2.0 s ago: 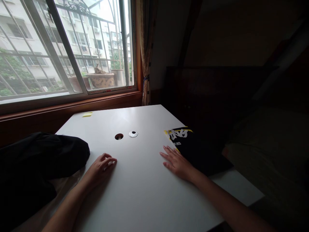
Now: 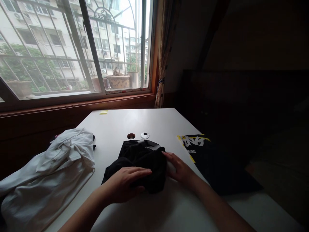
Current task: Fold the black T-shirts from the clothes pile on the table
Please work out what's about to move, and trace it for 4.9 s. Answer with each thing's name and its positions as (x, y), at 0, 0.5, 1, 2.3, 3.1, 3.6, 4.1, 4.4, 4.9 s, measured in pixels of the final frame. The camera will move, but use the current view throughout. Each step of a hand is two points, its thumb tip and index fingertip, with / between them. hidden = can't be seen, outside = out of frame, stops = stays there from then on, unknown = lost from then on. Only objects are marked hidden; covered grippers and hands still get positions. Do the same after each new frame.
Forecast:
black Nike T-shirt: (138, 163) (152, 161) (147, 180) (154, 166) (150, 163) (149, 169) (152, 173) (154, 175) (160, 173)
left hand: (142, 186)/(151, 171) (121, 161)/(127, 157) (116, 163)/(117, 180) (122, 161)/(126, 160) (125, 165)/(132, 164) (133, 186)/(146, 188) (139, 181)/(145, 187) (133, 164)/(139, 162) (137, 144)/(142, 134)
right hand: (166, 171)/(162, 154) (188, 155)/(184, 152) (186, 157)/(179, 158) (202, 150)/(201, 147) (177, 164)/(178, 165) (168, 164)/(165, 154) (164, 181)/(159, 170) (166, 178)/(168, 176) (181, 165)/(180, 162)

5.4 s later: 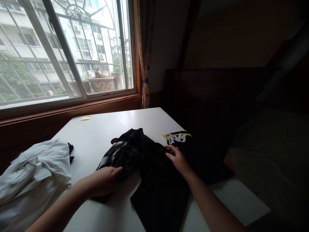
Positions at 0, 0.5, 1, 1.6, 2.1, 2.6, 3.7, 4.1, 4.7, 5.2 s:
black Nike T-shirt: (152, 171) (140, 184) (144, 196) (142, 199) (136, 209) (131, 193) (129, 193) (129, 193) (127, 189) (130, 185)
left hand: (118, 190)/(124, 186) (115, 178)/(119, 167) (114, 214)/(116, 214) (115, 206)/(120, 188) (89, 200)/(91, 200) unknown
right hand: (167, 153)/(164, 147) (163, 159)/(162, 150) (164, 164)/(159, 153) (161, 162)/(156, 153) (172, 178)/(169, 171) (168, 138)/(167, 139) (154, 163)/(151, 154) (166, 145)/(162, 141) (168, 144)/(171, 144) (169, 131)/(170, 131)

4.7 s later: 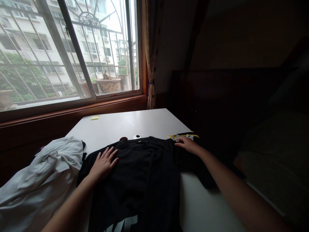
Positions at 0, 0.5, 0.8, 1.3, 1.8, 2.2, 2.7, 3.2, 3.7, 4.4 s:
black Nike T-shirt: (136, 186) (138, 182) (136, 183) (135, 184) (136, 186) (138, 191) (141, 193) (140, 192) (142, 190) (141, 186)
right hand: (175, 144)/(178, 144) (176, 131)/(178, 131) (170, 137)/(169, 134) (172, 179)/(172, 178) (174, 196)/(180, 200) (188, 199)/(190, 202) (188, 184)/(190, 180) (196, 187)/(193, 182) (192, 185)/(188, 176) (180, 142)/(184, 136)

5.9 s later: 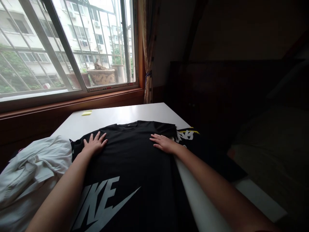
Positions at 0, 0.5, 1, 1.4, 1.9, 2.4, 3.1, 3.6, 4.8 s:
black Nike T-shirt: (131, 174) (131, 168) (130, 172) (127, 167) (126, 167) (125, 168) (123, 171) (126, 169) (129, 169)
left hand: (107, 139)/(105, 133) (107, 135)/(106, 132) (111, 171)/(113, 160) (112, 158)/(114, 149) (112, 159)/(115, 152) (142, 230)/(144, 211) (143, 227)/(145, 213) (137, 205)/(141, 188) (132, 203)/(137, 183)
right hand: (154, 146)/(150, 140) (154, 139)/(151, 137) (160, 146)/(157, 143) (158, 143)/(155, 138) (165, 161)/(165, 160) (174, 215)/(171, 207) (182, 206)/(170, 193) (198, 214)/(191, 213) (165, 185)/(155, 173)

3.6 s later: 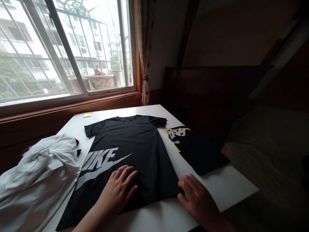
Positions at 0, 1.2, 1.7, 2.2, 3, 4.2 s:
black Nike T-shirt: (126, 159) (128, 158) (131, 161) (135, 165) (136, 167) (134, 161)
left hand: (136, 187)/(138, 174) (131, 187)/(136, 170) (111, 171)/(108, 158) (112, 192)/(115, 174) (111, 193)/(114, 175) (116, 173)/(119, 160)
right hand: (185, 191)/(179, 189) (158, 169)/(150, 160) (151, 165)/(148, 152) (158, 175)/(152, 159) (168, 162)/(162, 152) (164, 127)/(163, 121)

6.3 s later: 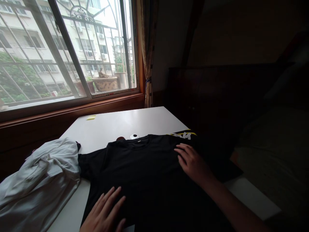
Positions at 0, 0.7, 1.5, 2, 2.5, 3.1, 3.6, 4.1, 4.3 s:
black Nike T-shirt: (145, 186) (144, 191) (143, 189) (142, 184) (143, 185) (141, 187) (140, 187) stops
left hand: (122, 211)/(127, 190) (123, 182)/(121, 167) (127, 153)/(121, 146) (126, 153)/(120, 145) (126, 153)/(121, 144) (174, 184)/(175, 165) (183, 185)/(186, 170) (167, 165)/(171, 165) (154, 152)/(157, 151)
right hand: (179, 157)/(174, 150) (160, 171)/(158, 157) (148, 151)/(150, 141) (157, 146)/(156, 138) (190, 145)/(195, 140) (192, 147)/(195, 140) (191, 141)/(189, 134) (178, 142)/(173, 136) (184, 152)/(180, 151)

